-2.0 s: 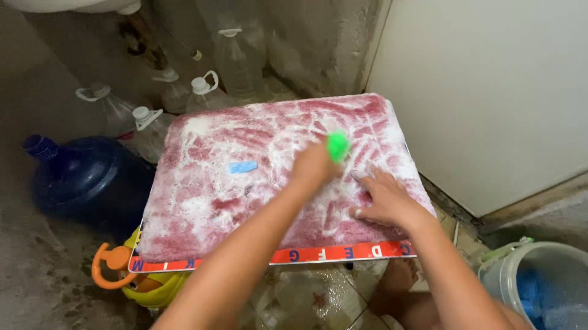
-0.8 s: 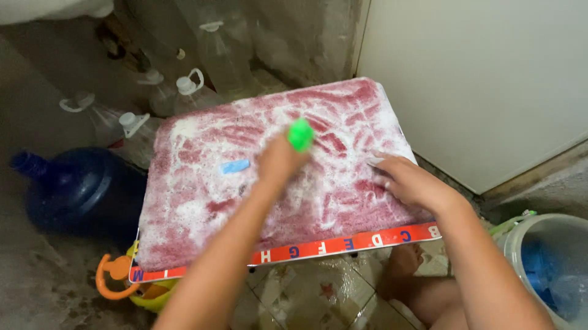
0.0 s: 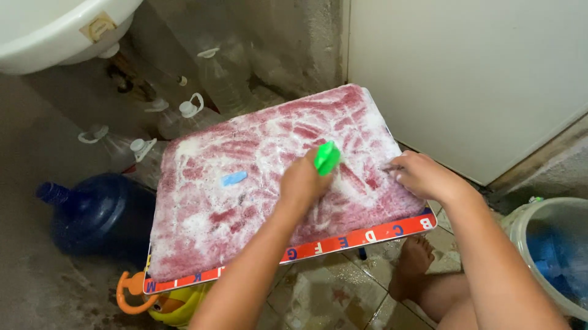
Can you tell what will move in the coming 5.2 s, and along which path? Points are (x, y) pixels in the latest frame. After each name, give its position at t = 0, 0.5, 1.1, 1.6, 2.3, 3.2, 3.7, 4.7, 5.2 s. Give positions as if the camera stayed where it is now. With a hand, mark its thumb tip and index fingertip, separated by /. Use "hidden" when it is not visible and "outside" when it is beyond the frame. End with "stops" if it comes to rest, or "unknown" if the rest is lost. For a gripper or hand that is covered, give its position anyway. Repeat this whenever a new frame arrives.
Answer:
green scrub brush: (326, 160) (365, 174) (364, 180) (340, 168) (282, 193) (291, 213) (343, 176) (405, 156) (403, 135)
left hand: (330, 177)/(319, 153) (364, 192)/(356, 170) (362, 204)/(353, 167) (284, 178)/(270, 161) (231, 201)/(209, 184) (230, 200)/(210, 183) (226, 199)/(206, 183) stops
right hand: (398, 178)/(392, 171) (395, 157)/(391, 150) (386, 142)/(388, 147) (346, 165)/(353, 149) (279, 202)/(292, 183) (287, 241)/(294, 214) (328, 192)/(342, 177) (385, 167)/(406, 146) (383, 145)/(402, 125)

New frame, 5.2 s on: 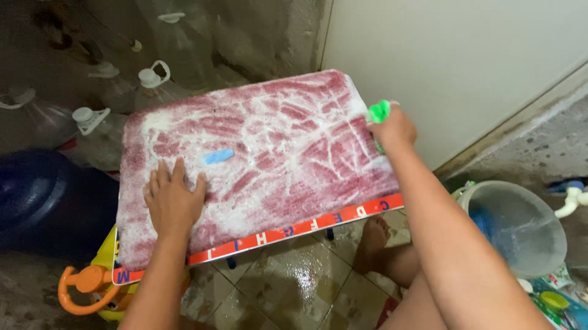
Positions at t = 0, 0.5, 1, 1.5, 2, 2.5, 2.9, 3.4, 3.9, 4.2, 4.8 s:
green scrub brush: (379, 117) (342, 109) (337, 92) (358, 77) (334, 72) (307, 79) (260, 141) (311, 153) (354, 126) (318, 164) (340, 132)
right hand: (360, 126)/(378, 108) (334, 120)/(347, 104) (327, 105)/(343, 84) (348, 87)/(365, 70) (319, 84)/(335, 70) (303, 87)/(308, 81) (270, 160)/(265, 128) (304, 166)/(321, 139) (350, 144)/(360, 124) (320, 184)/(325, 154) (344, 148)/(349, 123)

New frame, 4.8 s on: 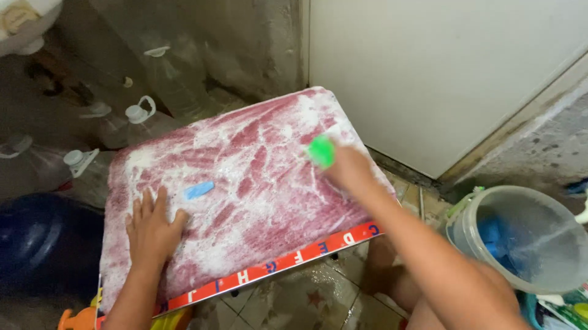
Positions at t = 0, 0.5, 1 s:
green scrub brush: (321, 154) (329, 132) (320, 135)
right hand: (326, 170)/(329, 144) (325, 148)/(331, 131) (316, 151)/(321, 129)

